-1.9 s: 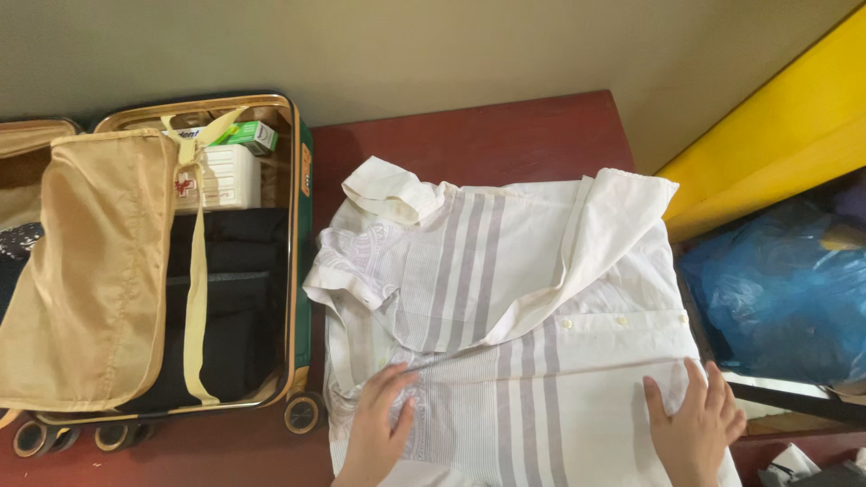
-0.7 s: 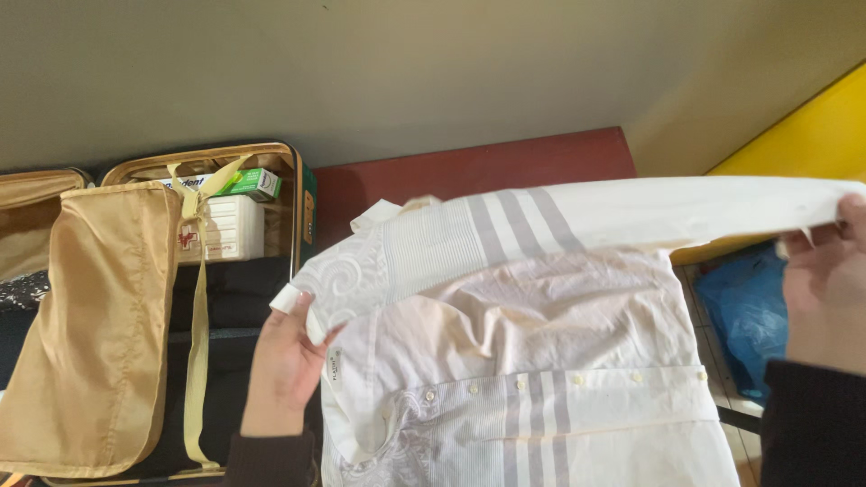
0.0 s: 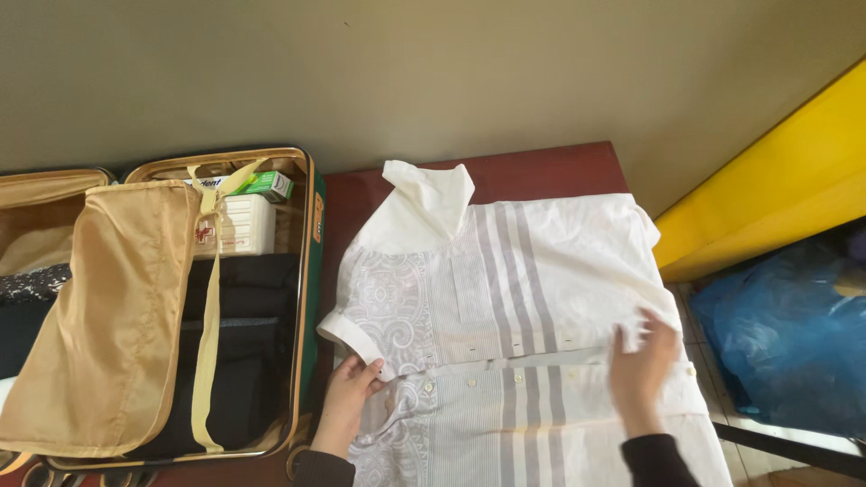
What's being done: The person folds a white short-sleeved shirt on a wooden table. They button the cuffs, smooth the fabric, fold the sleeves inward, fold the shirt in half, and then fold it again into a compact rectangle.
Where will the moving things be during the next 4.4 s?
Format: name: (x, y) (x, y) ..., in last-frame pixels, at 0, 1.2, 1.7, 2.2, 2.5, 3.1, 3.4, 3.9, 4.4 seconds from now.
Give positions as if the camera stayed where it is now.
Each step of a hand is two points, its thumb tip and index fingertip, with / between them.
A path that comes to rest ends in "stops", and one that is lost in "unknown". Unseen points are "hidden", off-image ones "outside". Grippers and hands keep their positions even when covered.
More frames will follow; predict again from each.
left hand: (377, 363)/(378, 357) (391, 403)/(383, 396) (384, 405)/(382, 396) (376, 375)/(381, 368) (388, 361)/(385, 355) (386, 361)/(384, 359) (387, 358)/(385, 357) (379, 356)/(380, 359) (380, 356)/(376, 362)
right hand: (619, 328)/(640, 308) (386, 368)/(391, 366) (380, 365)/(390, 360) (387, 352)/(393, 346) (387, 345)/(391, 320) (383, 349)/(387, 319) (389, 353)/(393, 322) (381, 358)/(389, 333) (393, 351)/(396, 341)

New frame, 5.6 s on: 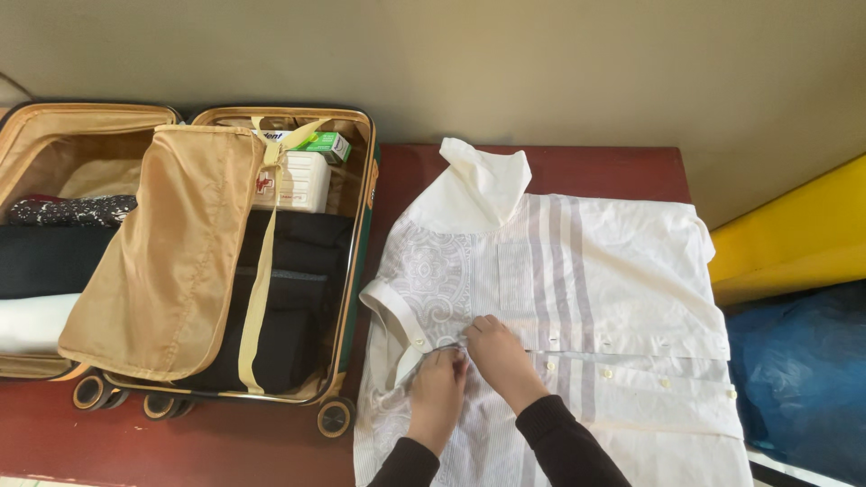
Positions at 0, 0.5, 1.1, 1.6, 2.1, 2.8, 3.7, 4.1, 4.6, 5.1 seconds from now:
left hand: (463, 364)/(458, 356) (457, 348)/(456, 349) (457, 346)/(455, 348) (457, 346)/(451, 356) (457, 348)/(449, 357) (457, 350)/(447, 356) (502, 361)/(497, 351) (499, 352)/(501, 348) (496, 344)/(496, 347) (495, 341)/(497, 345)
right hand: (471, 344)/(466, 336) (470, 345)/(466, 339) (469, 343)/(466, 334) (470, 345)/(467, 345) (466, 341)/(467, 342) (468, 340)/(469, 340) (519, 363)/(510, 348) (511, 362)/(519, 360) (504, 363)/(511, 355) (503, 361)/(510, 353)

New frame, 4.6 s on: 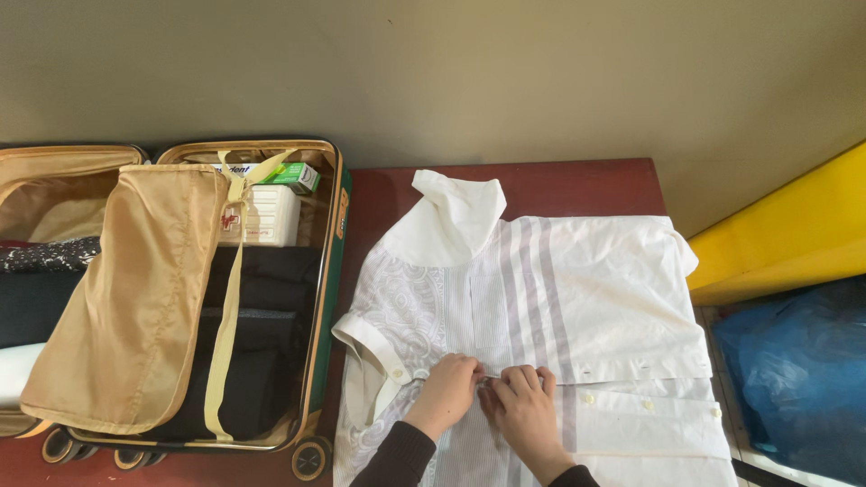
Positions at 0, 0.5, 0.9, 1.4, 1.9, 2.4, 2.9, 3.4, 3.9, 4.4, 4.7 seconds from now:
right hand: (486, 393)/(493, 384) (485, 391)/(492, 383) (488, 392)/(493, 380) (492, 388)/(494, 373) (484, 387)/(487, 376) (494, 388)/(490, 373) (494, 388)/(491, 372) (490, 387)/(491, 375) (497, 390)/(494, 375) (505, 400)/(494, 378) (505, 402)/(494, 382)

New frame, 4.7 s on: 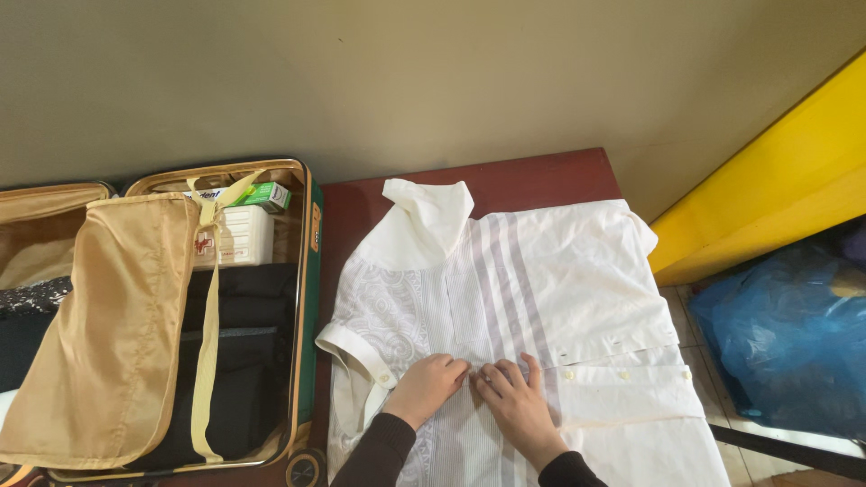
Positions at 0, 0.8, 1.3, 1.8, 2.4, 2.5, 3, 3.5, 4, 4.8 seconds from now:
left hand: (463, 376)/(461, 371) (508, 367)/(513, 359) (514, 361)/(516, 359) (513, 365)/(514, 358) (508, 366)/(510, 360) (508, 365)/(508, 360) (510, 367)/(517, 356) stops
right hand: (491, 395)/(479, 376) (521, 376)/(528, 366) (520, 375)/(525, 365) (521, 374)/(525, 368) (532, 370)/(527, 360) (532, 370)/(528, 362) (523, 369)/(525, 359) (524, 374)/(524, 363) (520, 373)/(524, 355) (555, 380)/(555, 367)

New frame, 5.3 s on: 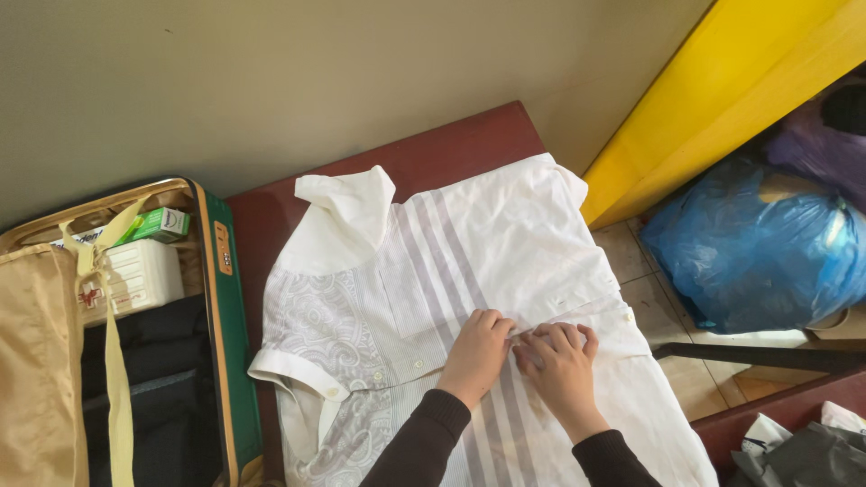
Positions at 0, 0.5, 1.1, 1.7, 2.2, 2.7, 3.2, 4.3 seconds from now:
white short-sleeved shirt with grey stripes: (467, 338) (464, 333) (462, 332) (463, 330) (464, 330) (462, 331) (460, 336) (450, 351)
left hand: (508, 340)/(514, 325) (505, 329)/(509, 327) (503, 334)/(510, 329) (501, 336)/(506, 328) (502, 339)/(508, 325) (501, 338)/(507, 321) (499, 356)/(508, 329) (347, 393)/(314, 350)
right hand: (519, 351)/(525, 339) (518, 343)/(524, 335) (516, 339)/(522, 334) (522, 334)/(518, 329) (518, 337)/(519, 330) (512, 337)/(514, 324) (517, 346)/(511, 331) (555, 362)/(571, 344)

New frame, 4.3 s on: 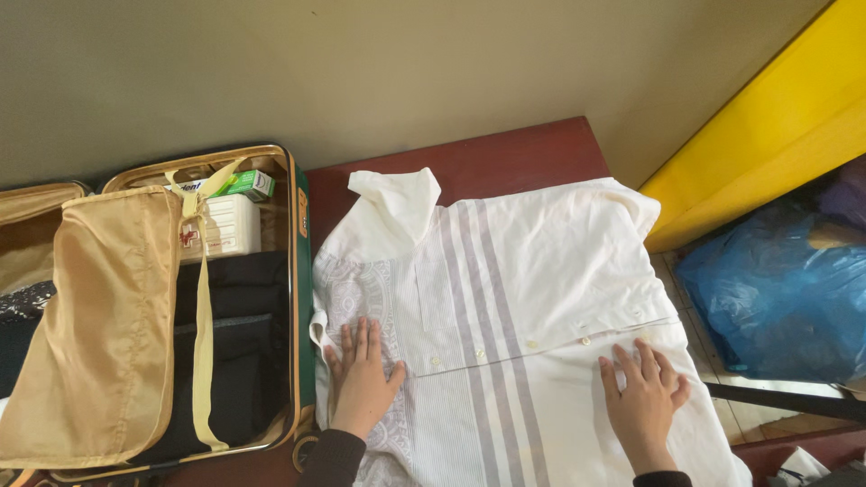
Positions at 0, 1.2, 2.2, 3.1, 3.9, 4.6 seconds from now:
white short-sleeved shirt with grey stripes: (498, 341) (519, 334) (520, 334) (518, 335) (517, 334) (443, 355)
left hand: (397, 367)/(369, 323) (599, 325)/(595, 325) (596, 334)/(594, 333) (592, 332)/(595, 325) (532, 345)/(538, 330) (454, 451)/(443, 428)
right hand: (600, 365)/(616, 350) (604, 344)/(612, 334) (607, 337)/(610, 332) (608, 344)/(600, 327) (642, 356)/(673, 327) (563, 399)/(572, 369)

